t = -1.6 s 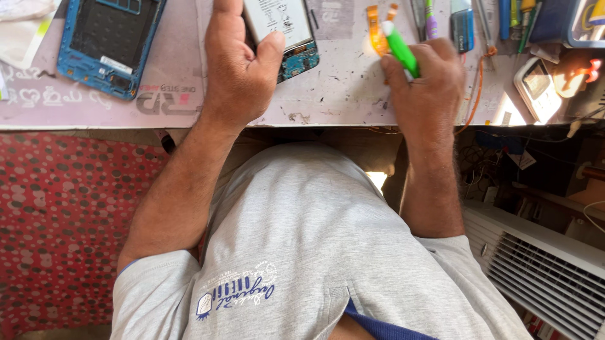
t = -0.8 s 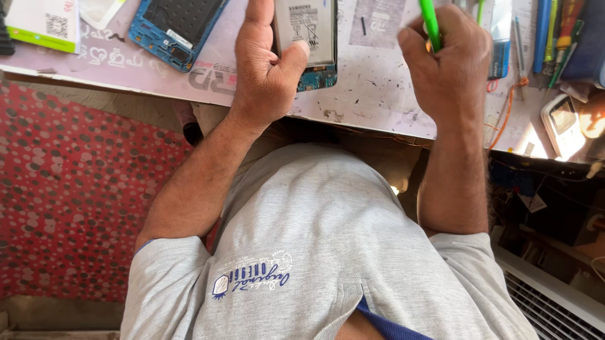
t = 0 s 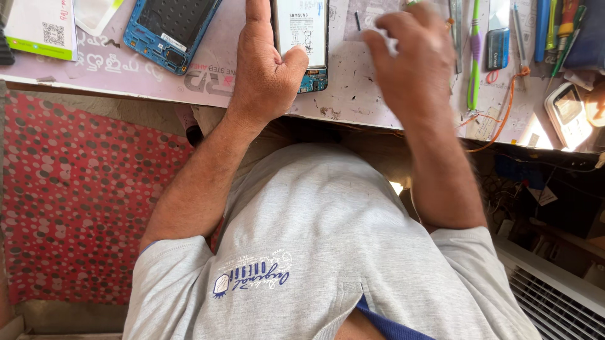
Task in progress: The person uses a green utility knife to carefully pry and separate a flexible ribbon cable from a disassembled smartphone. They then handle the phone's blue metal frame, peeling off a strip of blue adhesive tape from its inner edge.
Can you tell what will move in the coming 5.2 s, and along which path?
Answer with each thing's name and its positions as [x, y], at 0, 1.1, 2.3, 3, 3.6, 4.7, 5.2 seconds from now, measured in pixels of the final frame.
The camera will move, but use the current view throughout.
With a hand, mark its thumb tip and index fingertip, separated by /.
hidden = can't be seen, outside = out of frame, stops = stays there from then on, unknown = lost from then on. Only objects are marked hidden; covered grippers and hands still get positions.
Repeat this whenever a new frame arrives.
opened smartphone with exposed battery: [302, 26] [306, 20] [297, 26] [291, 32] [313, 19] [305, 29] [305, 29]
left hand: [295, 49]/outside [298, 54]/outside [294, 49]/outside [295, 33]/outside [315, 31]/outside unknown
right hand: [372, 36]/[382, 28] [372, 18]/[388, 4] outside outside/[444, 1] outside/[435, 6] [418, 3]/[435, 6] [417, 3]/[433, 7]

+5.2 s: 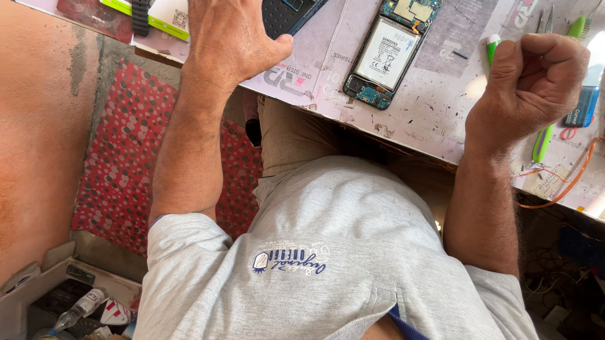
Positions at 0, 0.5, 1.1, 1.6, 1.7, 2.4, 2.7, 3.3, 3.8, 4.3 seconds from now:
blue metal phone frame: hidden hidden [362, 27] [393, 35] [394, 35] [399, 44] [408, 43] [380, 6] outside [364, 12]
right hand: [512, 40]/[529, 46] [511, 41]/[528, 47] [493, 44]/[515, 45] [476, 58]/[487, 45] [471, 61]/[480, 45] [456, 76]/[479, 39] [451, 69]/[469, 47] [472, 82]/[492, 52] [476, 82]/[494, 58] [537, 55]/[546, 56]

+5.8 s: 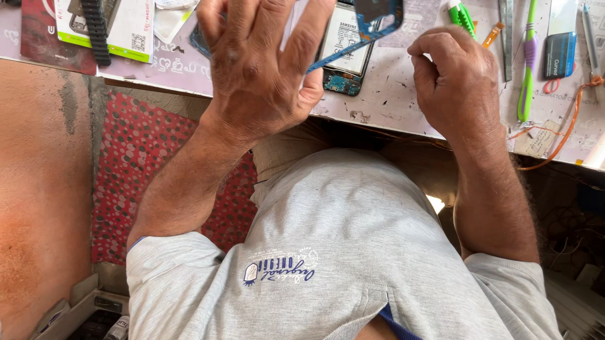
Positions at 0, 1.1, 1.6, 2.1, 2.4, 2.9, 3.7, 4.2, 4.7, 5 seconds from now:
blue metal phone frame: [323, 26] [295, 29] [376, 40] [386, 46] [382, 47] [379, 47] stops
small thin dark blue strip: hidden hidden hidden [423, 58] [431, 65] [426, 68] [429, 66] [426, 61] [429, 71] [416, 71]
left hand: [299, 68]/outside [281, 70]/[232, 9] [349, 81]/outside [357, 93]/outside [351, 95]/outside [346, 95]/[328, 0] [344, 95]/[326, 2] [355, 93]/[334, 0] [354, 90]/[333, 4] [354, 87]/[333, 11]
right hand: [423, 55]/[422, 58] [452, 64]/[443, 60] [426, 67]/[428, 59] [426, 65]/[424, 56] [429, 74]/[432, 60] [429, 76]/[431, 67] [430, 71]/[431, 64] [424, 72]/[428, 63] [423, 77]/[435, 70] [409, 75]/[429, 60]

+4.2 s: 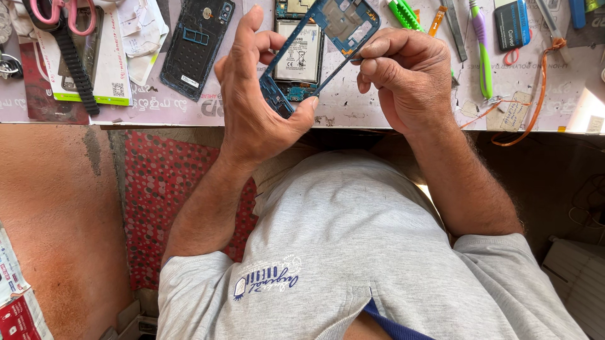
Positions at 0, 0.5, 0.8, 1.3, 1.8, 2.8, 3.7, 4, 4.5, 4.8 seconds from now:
blue metal phone frame: [318, 51] [313, 52] [311, 53] [310, 57] [302, 51] [307, 54] [311, 77] [306, 75] [303, 81] [294, 83]
small thin dark blue strip: [354, 58] [362, 66] [354, 68] [353, 71] [343, 80] stops
left hand: [309, 99]/[252, 21] [308, 95]/[250, 25] [307, 93]/[249, 32] [303, 95]/[269, 56] [291, 83]/[262, 54] [296, 99]/[267, 45] [309, 93]/[329, 64] [304, 83]/[318, 56] [292, 85]/[310, 63] [290, 82]/[306, 65]
right hand: [368, 65]/[371, 56] [371, 70]/[381, 61] [361, 69]/[374, 52] [364, 70]/[384, 52] [357, 76]/[357, 70] [359, 50]/[363, 18] [350, 57]/[346, 39] [360, 49]/[368, 37] [363, 70]/[370, 67] [368, 73]/[379, 67]

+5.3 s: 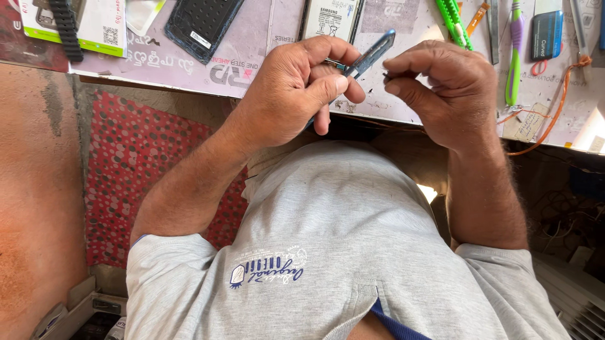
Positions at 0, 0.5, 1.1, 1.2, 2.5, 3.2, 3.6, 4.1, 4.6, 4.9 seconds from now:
blue metal phone frame: [347, 76] [352, 91] [351, 94] [352, 94] [352, 103] [352, 105] [347, 107] [343, 108] [351, 111] [354, 112]
left hand: [341, 82]/[360, 61] [345, 100]/[371, 71] [348, 100]/[374, 71] [349, 100]/[374, 72] [347, 109]/[379, 81] [352, 107]/[379, 90] [365, 102]/[376, 97] [375, 96]/[370, 102] [371, 103]/[371, 109] [371, 105]/[370, 110]
right hand: [385, 82]/[393, 74] [380, 83]/[387, 78] [381, 83]/[389, 82] [388, 79]/[395, 79] [401, 80]/[394, 83] [401, 100]/[382, 83] [392, 103]/[374, 85] [381, 101]/[368, 87] [388, 102]/[402, 79] [386, 101]/[402, 90]

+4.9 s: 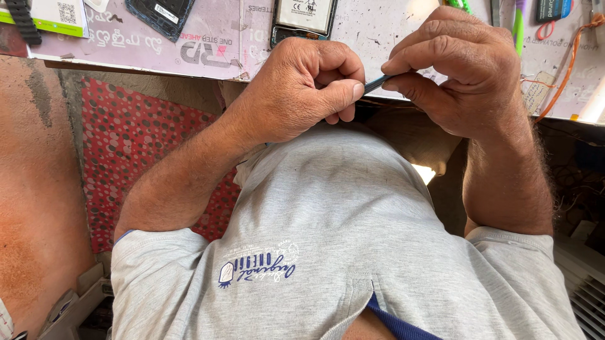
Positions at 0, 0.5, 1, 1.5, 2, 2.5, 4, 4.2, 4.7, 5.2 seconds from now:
blue metal phone frame: [344, 97] [342, 97] [341, 97] [343, 97] [342, 94] [340, 92] [330, 106] stops
left hand: [361, 89]/[361, 94] [359, 87]/[361, 94] [359, 84]/[361, 91] [360, 89]/[360, 95] [362, 93]/[360, 92] [356, 87]/[359, 91] [345, 94]/[357, 92] stops
right hand: [379, 84]/[396, 70] [375, 77]/[375, 77] [379, 78]/[370, 79] [383, 79]/[383, 68] [379, 79]/[380, 79] [376, 76]/[378, 77] [363, 81]/[375, 80] [364, 82]/[377, 78] [368, 77]/[376, 77] [374, 74]/[375, 79]

